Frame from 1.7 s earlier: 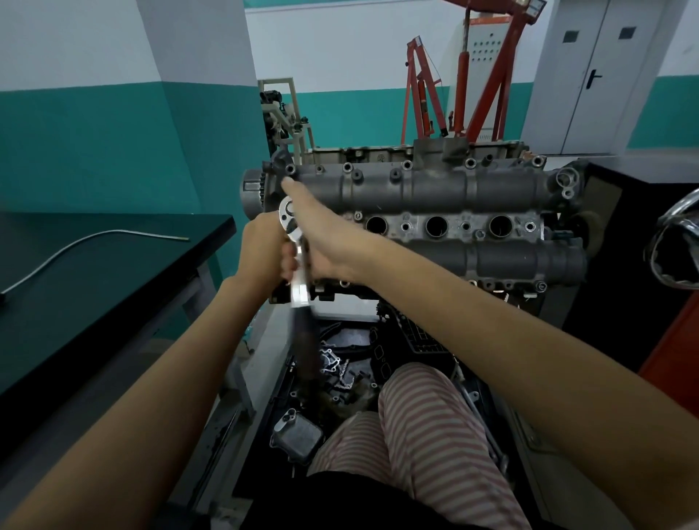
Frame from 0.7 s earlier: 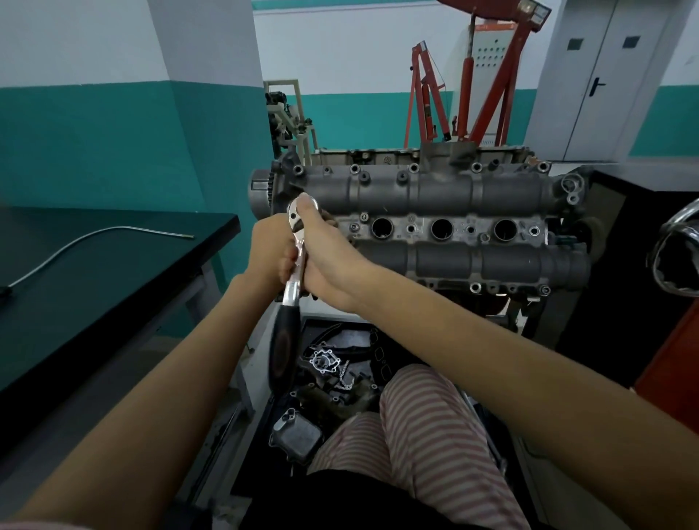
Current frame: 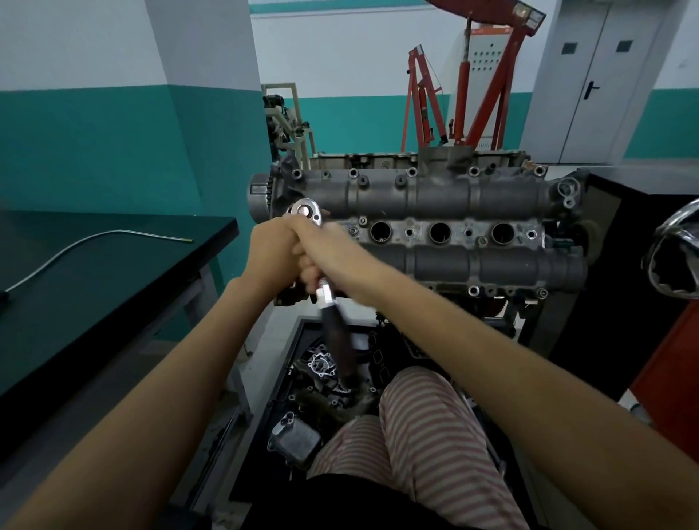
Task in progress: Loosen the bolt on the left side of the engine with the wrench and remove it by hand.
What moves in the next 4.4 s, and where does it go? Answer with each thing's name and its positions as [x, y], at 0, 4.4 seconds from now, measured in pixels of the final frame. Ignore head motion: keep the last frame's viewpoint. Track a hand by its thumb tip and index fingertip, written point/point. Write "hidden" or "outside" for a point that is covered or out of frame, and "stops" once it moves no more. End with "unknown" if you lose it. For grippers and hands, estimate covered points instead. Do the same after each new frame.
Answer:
ratchet wrench with black handle: [327, 295] [358, 270]
right hand: [284, 211]/[290, 247] [287, 219]/[304, 204]

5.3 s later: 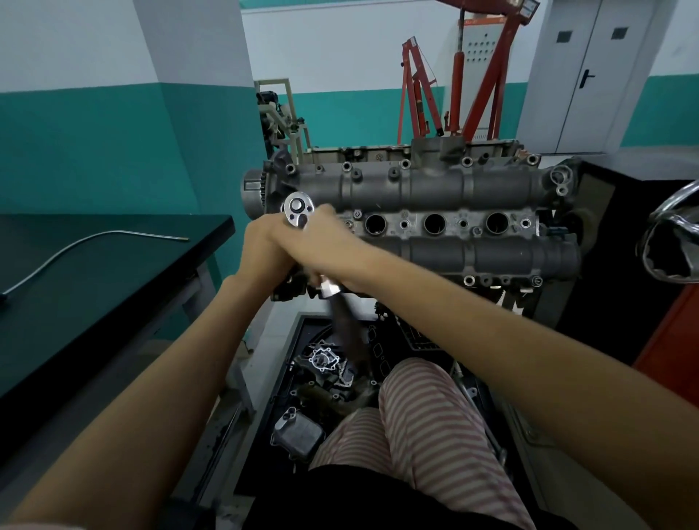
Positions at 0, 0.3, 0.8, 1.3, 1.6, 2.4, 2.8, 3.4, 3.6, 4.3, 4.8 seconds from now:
ratchet wrench with black handle: [330, 286] [385, 200] [387, 203] [374, 248] [383, 211] [343, 273] [379, 174] [388, 197] [299, 292] [383, 203] [382, 219]
left hand: [292, 232]/[293, 248] [310, 220]/[295, 237] [310, 214]/[300, 231] [309, 226]/[295, 241] [304, 221]/[300, 219] [294, 230]/[292, 243] [310, 217]/[301, 222] [304, 221]/[292, 236] [297, 234]/[286, 242] [308, 215]/[293, 235] [310, 219]/[297, 234]
right hand: [273, 224]/[294, 234] [267, 193]/[333, 211] [262, 180]/[327, 221] [291, 229]/[313, 235] [322, 206]/[322, 205] [284, 237]/[290, 241] [323, 187]/[311, 175] [328, 198]/[324, 180] [270, 248]/[277, 247] [273, 199]/[323, 211] [269, 182]/[320, 215]

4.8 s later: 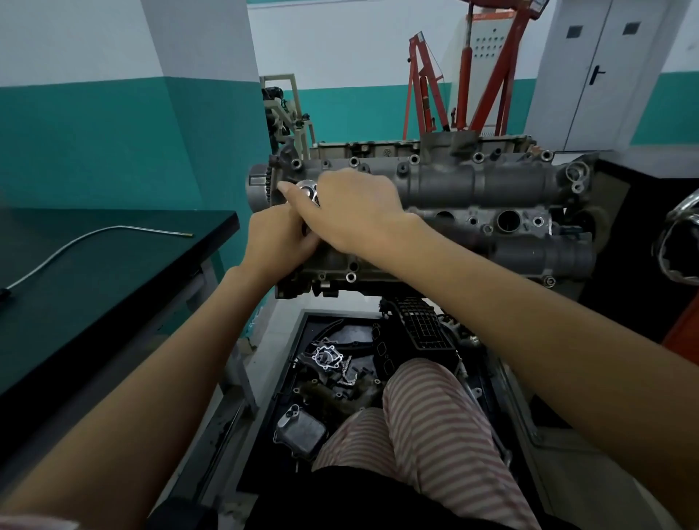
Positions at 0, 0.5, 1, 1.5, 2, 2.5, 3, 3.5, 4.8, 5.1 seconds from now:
ratchet wrench with black handle: [391, 216] [387, 231] [380, 258] [351, 271] [347, 275] [350, 270] [345, 275] [355, 271] [340, 285] [348, 284]
left hand: [317, 215]/[303, 231] [315, 215]/[298, 232] [310, 220]/[305, 230] [305, 216]/[298, 233] [307, 217]/[298, 232] [306, 225]/[296, 243] [307, 218]/[307, 239] [308, 229]/[301, 245] [297, 231]/[299, 242] [299, 226]/[300, 242]
right hand: [275, 176]/[328, 211] [277, 186]/[324, 219] [300, 225]/[322, 242] [288, 193]/[310, 240] [286, 184]/[309, 237] [290, 183]/[303, 239] [282, 215]/[301, 240] [294, 230]/[314, 242] [298, 189]/[302, 229] [305, 187]/[312, 227]

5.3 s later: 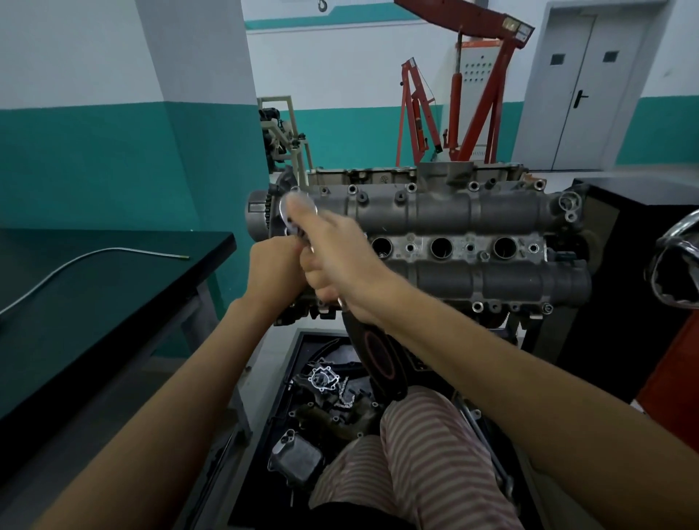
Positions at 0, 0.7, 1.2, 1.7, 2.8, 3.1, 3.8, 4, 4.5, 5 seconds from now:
ratchet wrench with black handle: [344, 302] [363, 173] [362, 180] stops
left hand: [301, 252]/[299, 266] [328, 239]/[324, 238] [317, 244]/[323, 221] [327, 242]/[319, 230] [326, 234]/[306, 244] [319, 233]/[310, 234] [320, 231]/[306, 237] [327, 232]/[302, 241] stops
right hand: [289, 192]/[294, 239] [332, 176]/[317, 168] [339, 234]/[331, 222] [320, 248]/[318, 244] [318, 246]/[321, 244] [320, 247]/[311, 231] [315, 248]/[316, 229] [319, 248]/[326, 248] [316, 249]/[317, 243] [320, 246]/[322, 242]

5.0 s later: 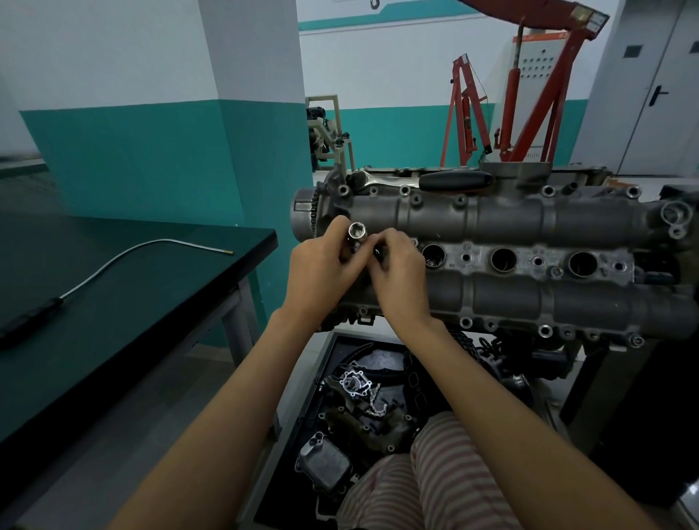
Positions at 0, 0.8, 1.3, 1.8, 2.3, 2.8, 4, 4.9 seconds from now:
left hand: [373, 237]/[348, 247] [369, 235]/[348, 241] [371, 235]/[350, 241] [371, 233]/[345, 244] [372, 235]/[345, 247] [369, 239]/[374, 230] [367, 237]/[357, 231] [377, 235]/[348, 244]
right hand: [366, 250]/[369, 247] [364, 252]/[366, 219] [363, 252]/[366, 225] [358, 254]/[368, 235] [356, 257]/[364, 244] [364, 253]/[352, 236] [365, 253]/[356, 242] [360, 252]/[369, 246]

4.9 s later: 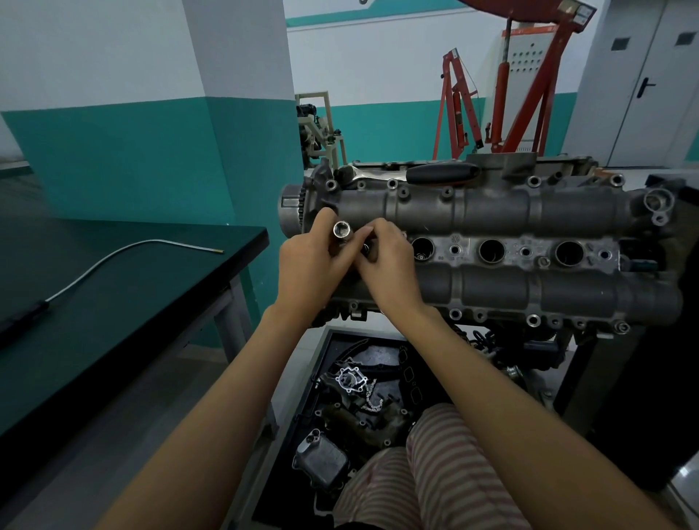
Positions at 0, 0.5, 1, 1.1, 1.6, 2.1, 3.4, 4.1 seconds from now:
right hand: [349, 247]/[358, 240] [350, 245]/[357, 240] [356, 245]/[356, 239] [356, 246]/[348, 234] [355, 246]/[345, 231] [353, 246]/[350, 228] [352, 245]/[355, 223] [356, 246]/[352, 240]

